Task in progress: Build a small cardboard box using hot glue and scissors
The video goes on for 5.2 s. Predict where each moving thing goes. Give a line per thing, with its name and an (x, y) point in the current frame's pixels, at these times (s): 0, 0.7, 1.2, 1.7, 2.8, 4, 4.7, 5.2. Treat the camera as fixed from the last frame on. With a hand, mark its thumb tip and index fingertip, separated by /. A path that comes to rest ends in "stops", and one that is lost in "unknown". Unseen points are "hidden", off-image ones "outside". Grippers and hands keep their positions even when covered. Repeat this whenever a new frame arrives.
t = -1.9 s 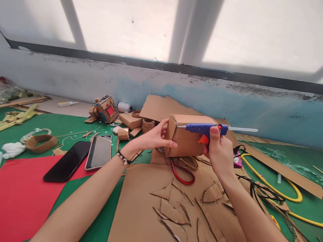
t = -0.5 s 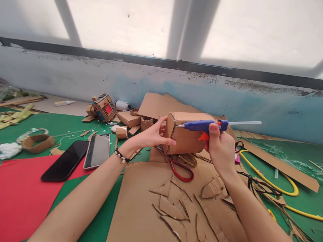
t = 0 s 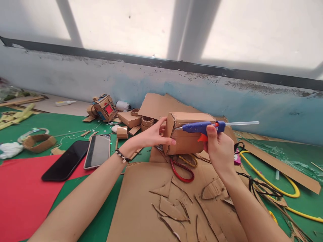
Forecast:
small cardboard box: (186, 134) (186, 139) (186, 159) (183, 164) (180, 162) stops
blue hot glue gun: (203, 128) (233, 120) (227, 123) (223, 125) (219, 125) (215, 127) (209, 129) (217, 127)
left hand: (178, 143)/(176, 120) (178, 127)/(177, 113) (179, 135)/(185, 125) (177, 137)/(184, 128) (177, 136)/(182, 127) stops
right hand: (208, 125)/(205, 147) (243, 112)/(220, 127) (231, 118)/(227, 138) (227, 118)/(226, 141) (224, 118)/(224, 141) (217, 121)/(222, 145) (211, 125)/(218, 147) (220, 121)/(222, 142)

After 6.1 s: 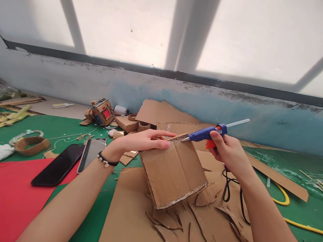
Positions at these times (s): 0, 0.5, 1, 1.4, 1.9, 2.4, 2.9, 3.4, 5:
small cardboard box: (174, 170) (174, 154) (178, 128) (184, 134) stops
blue hot glue gun: (208, 134) (216, 129) (225, 127) (209, 135) (205, 137) (212, 133) (216, 135) (203, 137) (211, 136)
left hand: (173, 145)/(177, 137) (168, 130)/(170, 126) (169, 124)/(162, 119) (183, 134)/(167, 123) (185, 134)/(168, 123) (181, 130)/(167, 123) (180, 129)/(166, 122) (183, 131)/(166, 123) (178, 127)/(167, 124)
right hand: (209, 130)/(214, 151) (218, 126)/(217, 146) (201, 132)/(205, 131) (188, 137)/(194, 137) (189, 137)/(196, 137) (194, 134)/(200, 135) (197, 133)/(195, 132) (188, 137)/(194, 133) (196, 136)/(199, 125)

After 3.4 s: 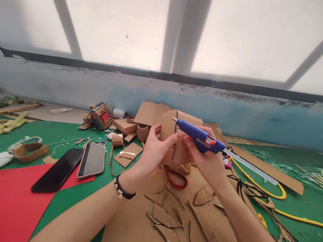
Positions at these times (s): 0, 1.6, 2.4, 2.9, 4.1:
blue hot glue gun: (199, 136) (207, 135) (198, 135) (197, 134) (194, 136)
left hand: (180, 131)/(164, 124) (175, 128)/(164, 125) stops
right hand: (185, 137)/(191, 133) (192, 135)/(195, 125) (186, 137)/(187, 129) (184, 137)/(185, 132) (183, 140)/(184, 126)

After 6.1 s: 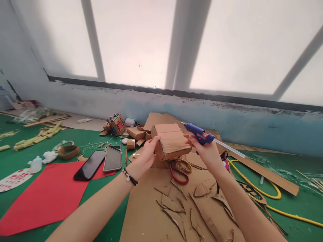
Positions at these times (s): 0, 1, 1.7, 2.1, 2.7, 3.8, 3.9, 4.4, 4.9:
small cardboard box: (171, 141) (165, 136) (164, 139) (163, 140) (163, 137) (164, 140) (164, 140) (165, 142) (167, 143)
blue hot glue gun: (199, 134) hidden (191, 147) (199, 151) (201, 146) (189, 176) (188, 177) (189, 178) (185, 178)

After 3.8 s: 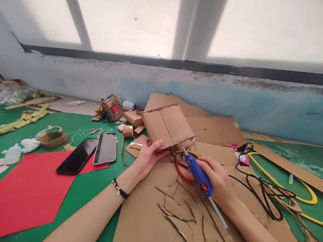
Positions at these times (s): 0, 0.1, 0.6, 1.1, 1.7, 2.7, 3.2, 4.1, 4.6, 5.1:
small cardboard box: (168, 128) (168, 128) (169, 130) (171, 131) stops
left hand: (163, 140)/(160, 134) (162, 138)/(159, 136) (163, 140)/(161, 136) (167, 142)/(163, 138) (166, 141)/(165, 139) (165, 141)/(165, 140) (165, 141)/(164, 139) stops
right hand: (198, 168)/(193, 163) (197, 169)/(193, 164) (196, 169)/(192, 164) (191, 170)/(189, 168) (194, 168)/(191, 167) (195, 167)/(191, 166) (196, 167)/(192, 167) (194, 168)/(191, 167) (195, 167)/(192, 167) (195, 165)/(193, 165)

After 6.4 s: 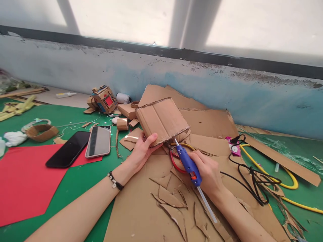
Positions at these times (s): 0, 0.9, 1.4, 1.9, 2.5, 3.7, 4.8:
blue hot glue gun: (189, 164) (193, 165) (192, 165) (194, 163) (193, 162) (199, 156) (199, 157)
left hand: (158, 133)/(155, 130) (159, 134)/(155, 130) (159, 135)/(156, 129) (160, 135)/(156, 129) (158, 133)/(157, 129) (158, 134)/(157, 126) (155, 137)/(152, 123)
right hand: (184, 160)/(184, 157) (192, 162)/(194, 167) (193, 162)/(194, 168) (189, 159)/(195, 166) (190, 158)/(193, 162) (189, 154)/(198, 161) (189, 155)/(200, 166)

